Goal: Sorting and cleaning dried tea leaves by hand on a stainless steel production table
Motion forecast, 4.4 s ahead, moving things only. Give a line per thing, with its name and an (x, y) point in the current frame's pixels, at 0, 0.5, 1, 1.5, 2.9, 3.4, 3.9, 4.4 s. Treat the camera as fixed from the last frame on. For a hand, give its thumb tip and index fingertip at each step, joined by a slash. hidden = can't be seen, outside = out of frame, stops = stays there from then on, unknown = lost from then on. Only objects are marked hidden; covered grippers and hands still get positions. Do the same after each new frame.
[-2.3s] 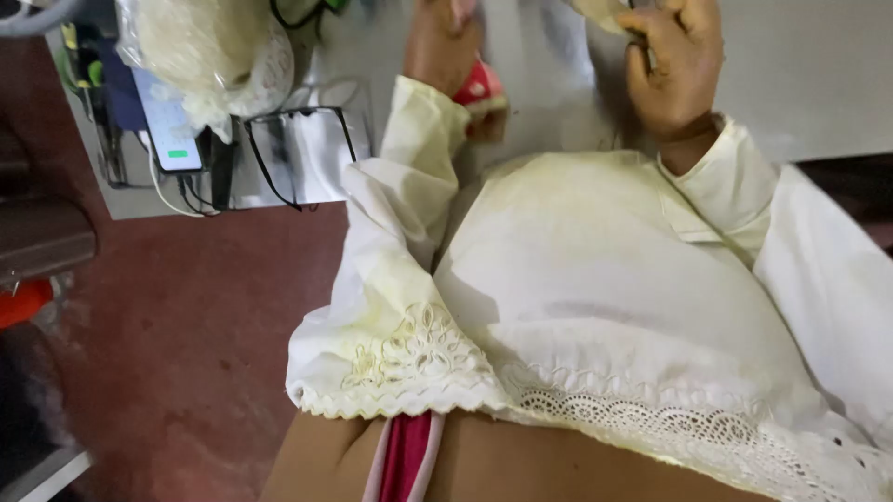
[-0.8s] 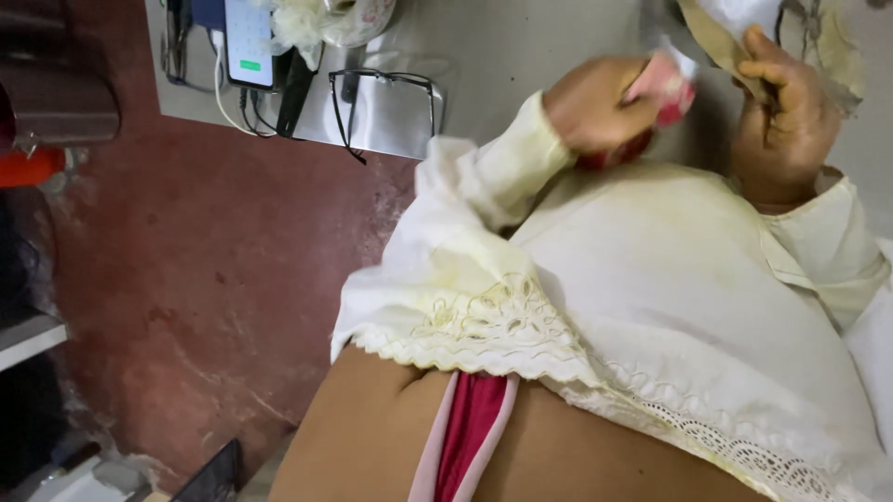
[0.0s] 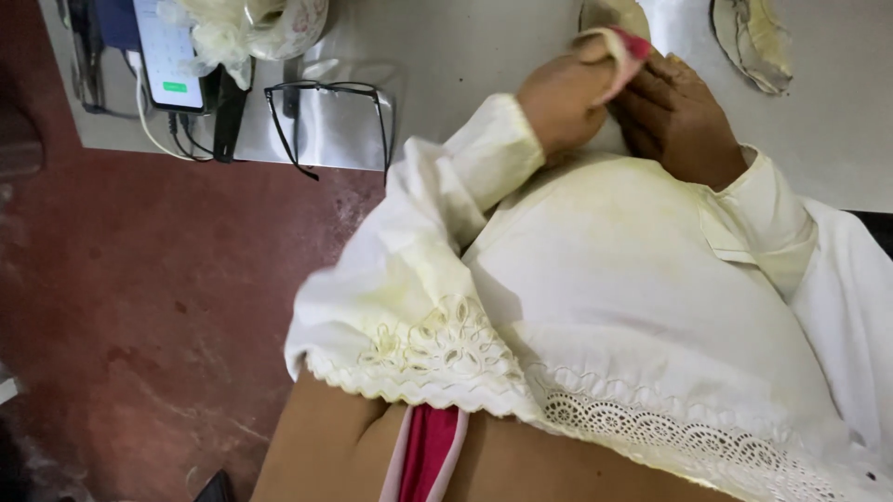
red and white patterned cloth: (621, 53) (630, 76) (613, 34) hidden (577, 72) (398, 161) (394, 119) (380, 93)
black-framed eyeglasses: (328, 112) (328, 112) (328, 112) (328, 112) (328, 112) (328, 112) (375, 47) (394, 14)
broad olive dried leaf: (614, 17) (615, 34) (632, 60) (634, 53) (638, 41) (625, 32) (649, 42) (648, 48)
left hand: (598, 104)/(643, 52) (607, 110)/(621, 98) (625, 43)/(612, 32) (616, 39)/(614, 37) (605, 27)/(615, 15) (375, 159)/(375, 106) (395, 52)/(391, 67) (366, 115)/(389, 67)
right hand: (616, 106)/(598, 88) (624, 138)/(633, 100) (624, 135)/(625, 92) (626, 135)/(627, 87) (626, 127)/(627, 79) (620, 128)/(626, 78) (634, 127)/(632, 83) (648, 75)/(669, 20)

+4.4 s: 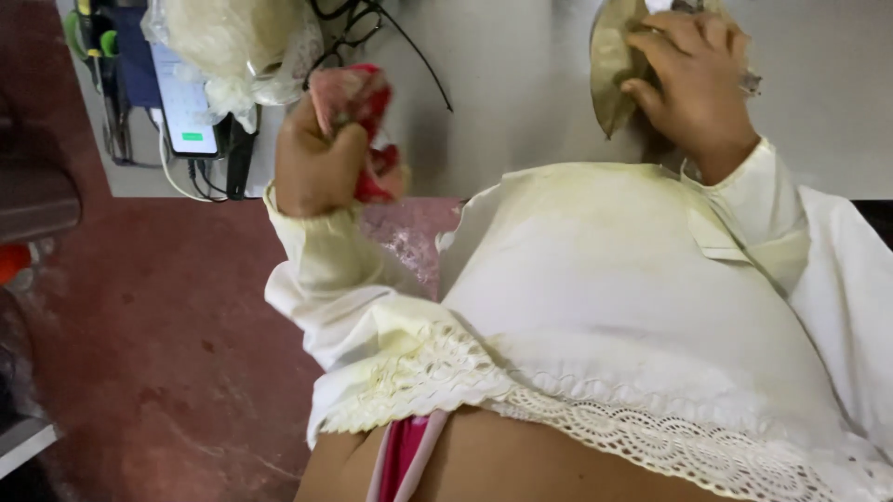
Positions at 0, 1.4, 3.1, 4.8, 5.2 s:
red and white patterned cloth: (363, 123) (587, 49) (583, 67) (513, 129) (598, 83)
broad olive dried leaf: (615, 63) (602, 96) (596, 101) (583, 60) (580, 46)
left hand: (351, 143)/(370, 99) (585, 47)/(583, 27) (560, 127)/(579, 88) (511, 123)/(534, 96) (585, 96)/(593, 81)
right hand: (619, 88)/(631, 36) (615, 113)/(616, 26) (598, 101)/(616, 25) (620, 73)/(630, 56) (625, 122)/(606, 97)

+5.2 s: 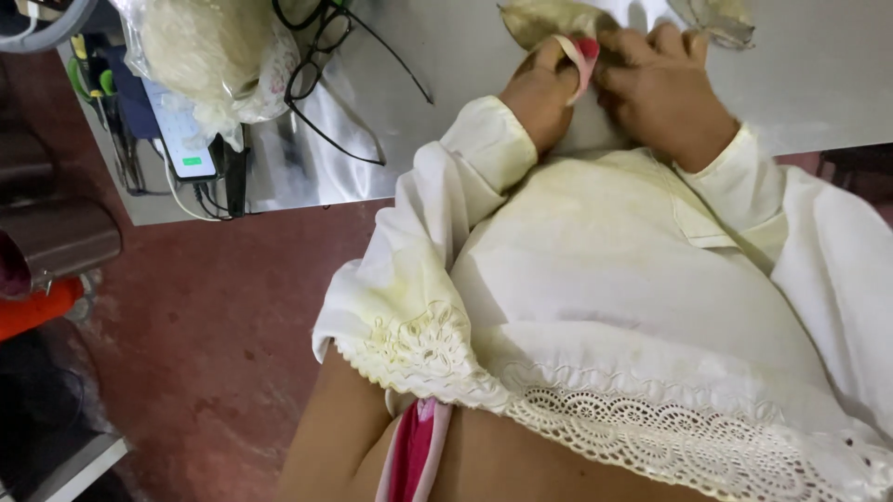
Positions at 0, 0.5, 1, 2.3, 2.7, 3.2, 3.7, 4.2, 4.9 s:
red and white patterned cloth: (580, 59) (539, 13) (534, 13) (533, 94) (535, 93) (530, 93) (530, 88) (526, 90) (529, 95)
broad olive dried leaf: (554, 24) (581, 35) (576, 39) outside outside hidden hidden hidden hidden
torn pale dried leaf: (720, 20) (720, 20) (720, 20) (720, 20) (720, 20) (720, 20) (720, 20) (737, 24) outside
left hand: (567, 74)/(575, 57) (547, 28)/(550, 29) (523, 43)/(539, 21) (535, 96)/(552, 71) (529, 95)/(550, 67) (526, 94)/(547, 62) (537, 83)/(544, 56) (525, 83)/(544, 53) (526, 92)/(541, 75)
right hand: (611, 97)/(589, 73) (612, 102)/(582, 69) (596, 95)/(588, 79) outside outside outside (782, 19)/(776, 1) (684, 78)/(713, 42) (707, 60)/(721, 54)

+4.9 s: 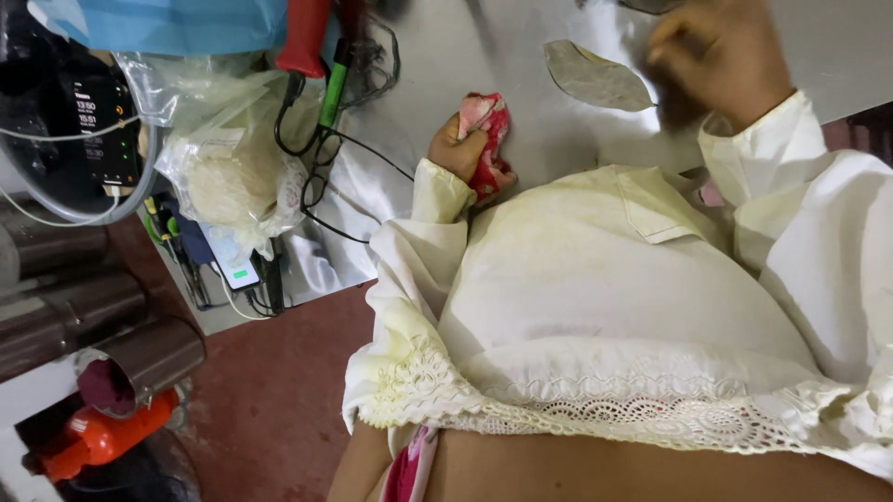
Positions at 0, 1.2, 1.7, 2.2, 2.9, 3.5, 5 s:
red and white patterned cloth: (487, 139) (550, 67) (559, 63) (558, 95) (520, 109) (559, 92) (533, 166)
oval green dried leaf: (597, 77) (590, 91) (594, 88) (610, 100) (574, 67) (589, 75) (594, 46)
torn pale dried leaf: (649, 6) hidden hidden hidden hidden hidden outside
left hand: (483, 138)/(492, 121) (553, 104)/(568, 81) (562, 97)/(578, 82) (559, 116)/(577, 92) (521, 117)/(534, 81) (562, 111)/(563, 110) (536, 172)/(527, 128)
right hand: (633, 69)/(641, 62) (596, 123)/(625, 74) (595, 121)/(628, 75) (599, 118)/(631, 70) (573, 110)/(563, 77) (583, 151)/(586, 119) (628, 65)/(635, 62)

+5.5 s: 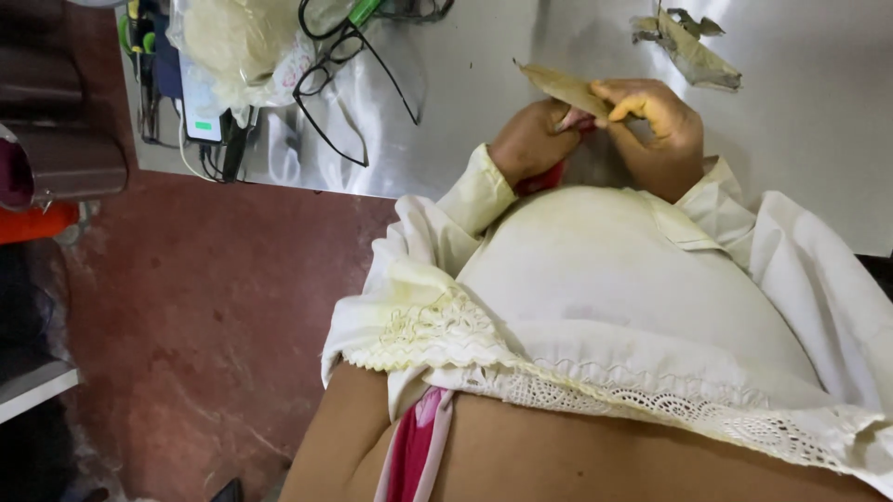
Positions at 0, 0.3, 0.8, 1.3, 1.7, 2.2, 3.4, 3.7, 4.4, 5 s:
red and white patterned cloth: (555, 153) (518, 118) (568, 69) (585, 87) (574, 84) (470, 116) (546, 68) (574, 83) (560, 102) (516, 82)
oval green dried leaf: (562, 88) (580, 90) (585, 99) (572, 59) (569, 54) (571, 106) (577, 89) (545, 75) (561, 74) (573, 77)
left hand: (578, 131)/(595, 121) (529, 88)/(545, 94) (562, 105)/(580, 75) (568, 108)/(588, 78) (564, 115)/(588, 78) (461, 90)/(477, 69) (535, 110)/(561, 71) (560, 127)/(586, 101) (540, 158)/(571, 119) (520, 105)/(521, 66)
right hand: (606, 110)/(614, 117) (613, 100)/(609, 106) (586, 171)/(576, 121) (588, 174)/(583, 120) (587, 173)/(582, 116) (598, 109)/(575, 109) (587, 162)/(586, 104) (596, 153)/(596, 124) (600, 151)/(586, 108) (602, 150)/(589, 106)

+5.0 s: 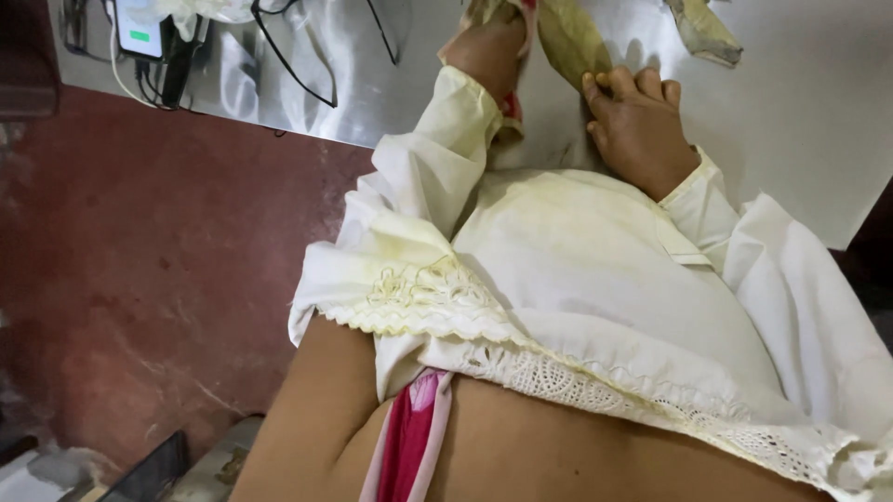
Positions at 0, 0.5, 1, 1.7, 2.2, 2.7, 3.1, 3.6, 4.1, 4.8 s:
red and white patterned cloth: (509, 42) (566, 33) (480, 62) (499, 107) (495, 107) (492, 102) (496, 107) (536, 93) (559, 111) (537, 56)
oval green dried leaf: (572, 42) (599, 65) (575, 54) outside hidden hidden hidden hidden hidden hidden
torn pale dried leaf: (705, 32) (705, 32) (705, 32) (705, 32) (705, 32) (699, 33) (695, 33) (633, 44) (601, 70) (584, 64)
left hand: (511, 69)/(516, 24) (528, 144)/(558, 73) (478, 47)/(490, 28) (491, 109)/(504, 90) (487, 110)/(505, 87) (485, 109)/(504, 83) (502, 94)/(509, 81) (568, 84)/(565, 63) (586, 78)/(591, 68) (526, 94)/(542, 29)
right hand: (592, 127)/(584, 76) (604, 118)/(590, 93) (592, 111)/(613, 66) outside outside outside (713, 72)/(736, 43) (650, 91)/(666, 66) (638, 80)/(638, 98) (608, 86)/(599, 55)

